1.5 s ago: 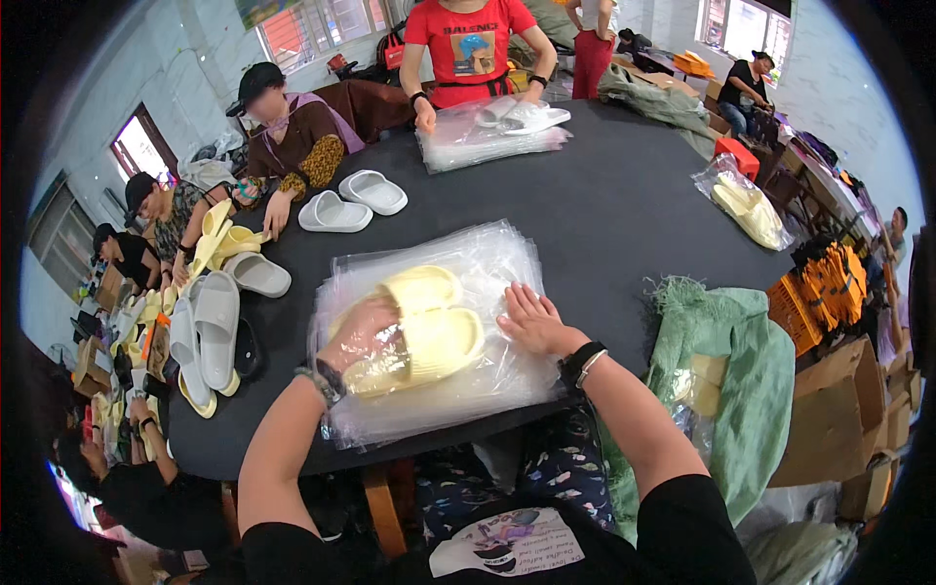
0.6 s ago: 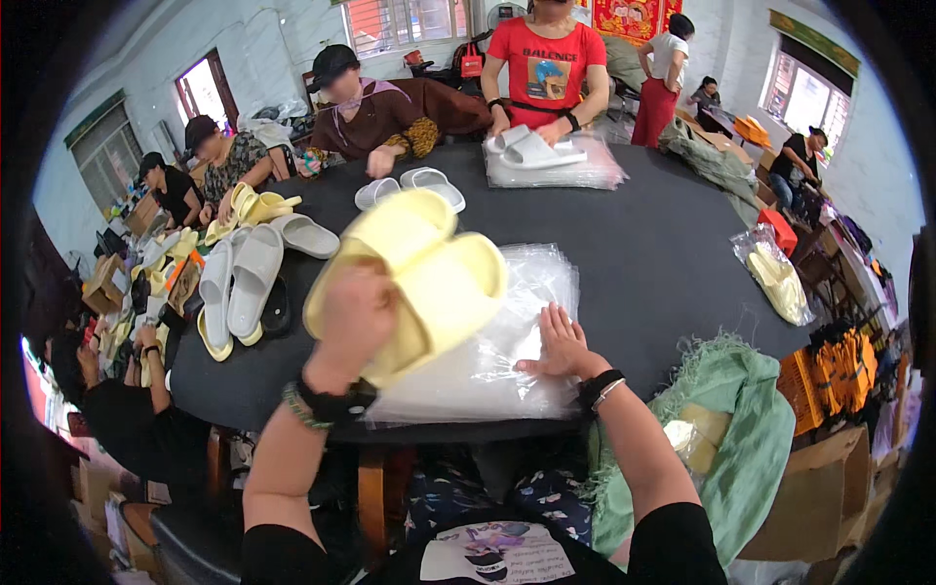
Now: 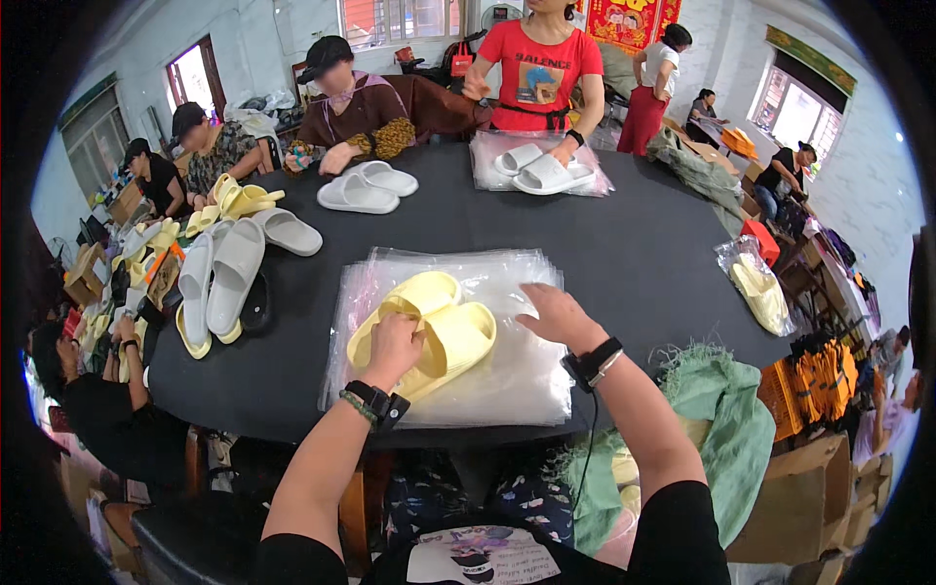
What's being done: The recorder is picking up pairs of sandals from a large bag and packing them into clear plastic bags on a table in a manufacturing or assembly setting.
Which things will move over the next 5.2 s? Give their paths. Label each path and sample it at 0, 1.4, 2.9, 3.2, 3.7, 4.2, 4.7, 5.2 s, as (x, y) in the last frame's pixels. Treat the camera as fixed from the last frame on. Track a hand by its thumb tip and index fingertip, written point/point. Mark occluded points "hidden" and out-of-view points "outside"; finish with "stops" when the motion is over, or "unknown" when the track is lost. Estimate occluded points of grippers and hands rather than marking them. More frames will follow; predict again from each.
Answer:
pair of yellow sandals: (424, 333) (426, 336) (444, 329) (472, 311) (465, 316) (338, 304) (239, 251) (239, 251)
left hand: (422, 335)/(416, 330) (422, 339)/(416, 333) (434, 333)/(427, 332) (462, 308)/(454, 310) (453, 320)/(445, 320) (315, 308)/(316, 304) (306, 268)/(292, 260) (434, 375)/(420, 338)
right hand: (513, 326)/(521, 281) (522, 325)/(524, 281) (539, 396)/(531, 314) (535, 399)/(526, 324) (538, 399)/(529, 318) stops

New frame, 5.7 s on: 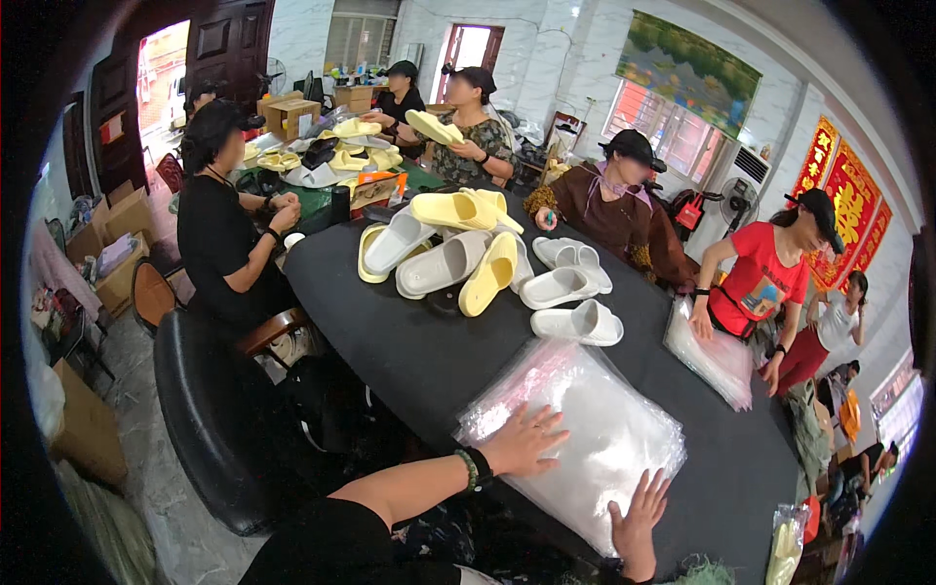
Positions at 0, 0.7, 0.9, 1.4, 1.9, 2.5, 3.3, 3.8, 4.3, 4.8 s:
pair of pink sandals: hidden hidden hidden hidden hidden outside outside outside (713, 465) (550, 422)
clear plastic sandal bag: hidden hidden hidden hidden hidden outside outside outside (711, 457) (550, 419)
left hand: (557, 462)/(567, 429) (593, 492)/(606, 460) (583, 499)/(600, 471) (566, 491)/(590, 467) (562, 488)/(588, 466) (559, 476)/(584, 456) unknown
right hand: (602, 505)/(645, 474) (583, 518)/(619, 496) (582, 519)/(618, 495) outside outside outside outside outside (741, 508)/(754, 479) (635, 488)/(641, 483)

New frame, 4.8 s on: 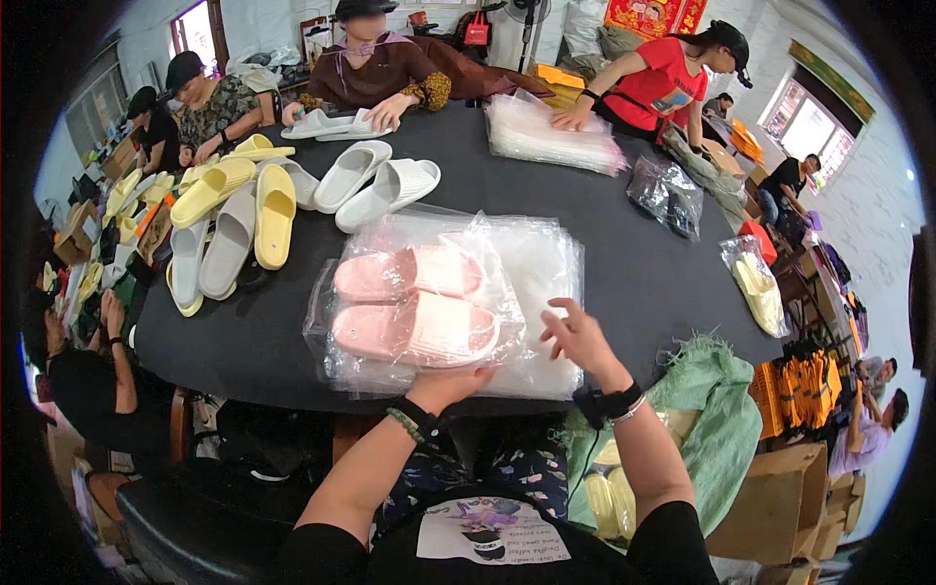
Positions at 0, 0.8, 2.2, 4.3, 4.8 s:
pair of pink sandals: (415, 307) (483, 309) (480, 297) (486, 273) (487, 279)
clear plastic sandal bag: (414, 304) (468, 305) (460, 295) (475, 275) (463, 274)
left hand: (497, 367)/(487, 338) (484, 360)/(479, 326) (393, 296)/(424, 293) (519, 397)/(535, 368) (391, 248)/(392, 259)
right hand: (544, 316)/(551, 305) (564, 366)/(562, 349) (543, 364)/(543, 350) (548, 278)/(572, 229) (531, 356)/(552, 276)

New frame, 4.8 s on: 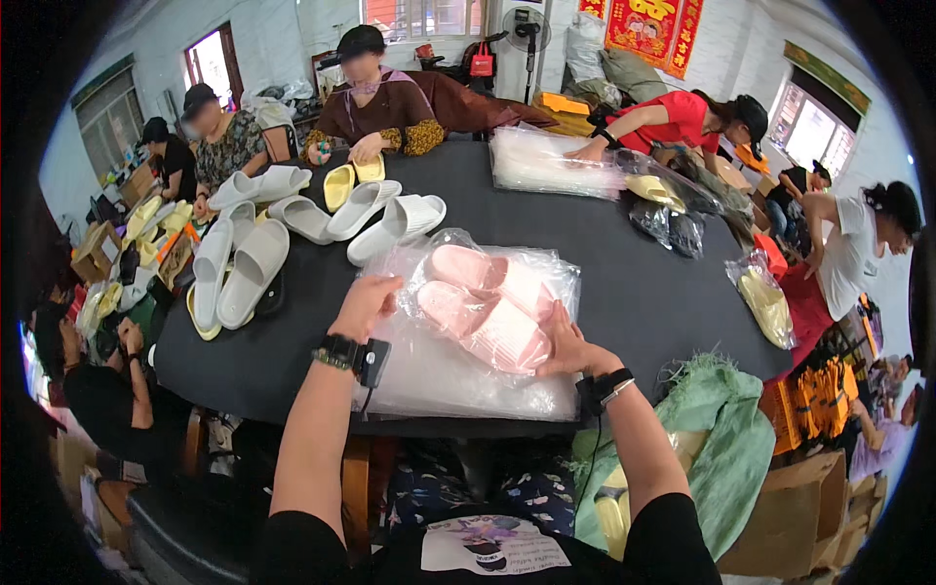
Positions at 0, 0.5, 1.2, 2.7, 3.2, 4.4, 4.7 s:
pair of pink sandals: (487, 307) (484, 312) (480, 320) (480, 320) (480, 320) (480, 323) (401, 321)
clear plastic sandal bag: (468, 303) (464, 308) (457, 312) (452, 325) (456, 319) (457, 319) (451, 326)
left hand: (399, 280)/(400, 290) (357, 272)/(378, 287) (400, 311)/(394, 317) (400, 274)/(403, 263) (386, 290)/(370, 258) (463, 328)/(480, 313) (385, 317)/(393, 298)

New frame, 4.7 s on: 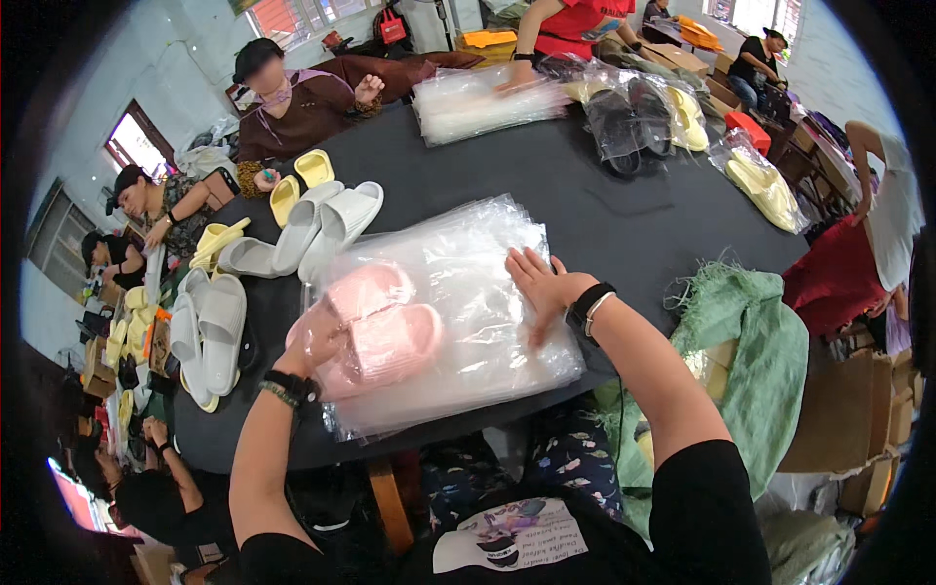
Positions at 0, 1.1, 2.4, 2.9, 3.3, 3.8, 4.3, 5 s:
pair of pink sandals: (369, 331) (468, 305) (379, 350) (344, 334) (199, 311) (224, 297) stops
clear plastic sandal bag: (424, 314) (446, 309) stops
left hand: (354, 331)/(355, 308) (465, 299)/(449, 301) (364, 350)/(355, 359) (314, 336)/(310, 350) (210, 295)/(206, 296) (437, 349)/(409, 310) unknown
right hand: (541, 348)/(512, 259) (504, 356)/(516, 307) (506, 357)/(522, 301) (514, 354)/(532, 300) (525, 352)/(541, 298) (517, 352)/(531, 296) (509, 365)/(513, 309) (664, 313)/(677, 292)

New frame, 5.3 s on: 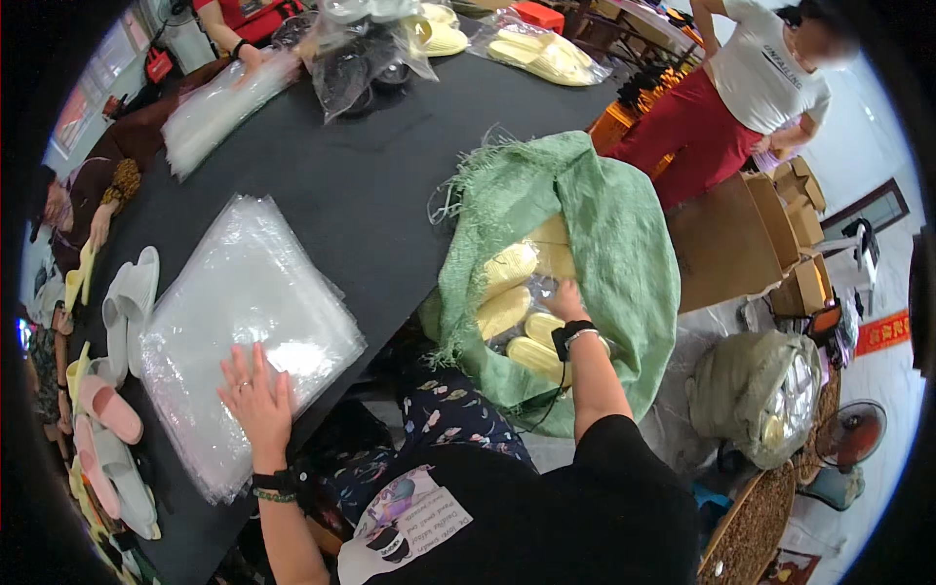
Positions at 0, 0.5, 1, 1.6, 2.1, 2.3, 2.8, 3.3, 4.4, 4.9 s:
pair of yellow sandals in clear bag: (544, 348) (535, 354) (554, 257) (191, 355) (207, 348) (215, 339) (214, 348) (215, 348) (218, 336) (220, 338)
left hand: (280, 377)/(255, 346) (262, 387)/(239, 357) (267, 379)/(246, 356) (144, 476)/(148, 444) (181, 434)/(177, 428) (194, 416)/(180, 411) (189, 432)/(175, 414) (155, 439)/(170, 432) (158, 381)/(171, 376) (165, 394)/(180, 380)
right hand: (538, 301)/(564, 274) (535, 350)/(535, 350) (624, 262)/(623, 228) (267, 407)/(230, 396) (301, 297)/(301, 261) (312, 300)/(308, 263) (294, 315)/(282, 294) (230, 253)/(248, 243) (267, 297)/(211, 223) (286, 337)/(228, 265)

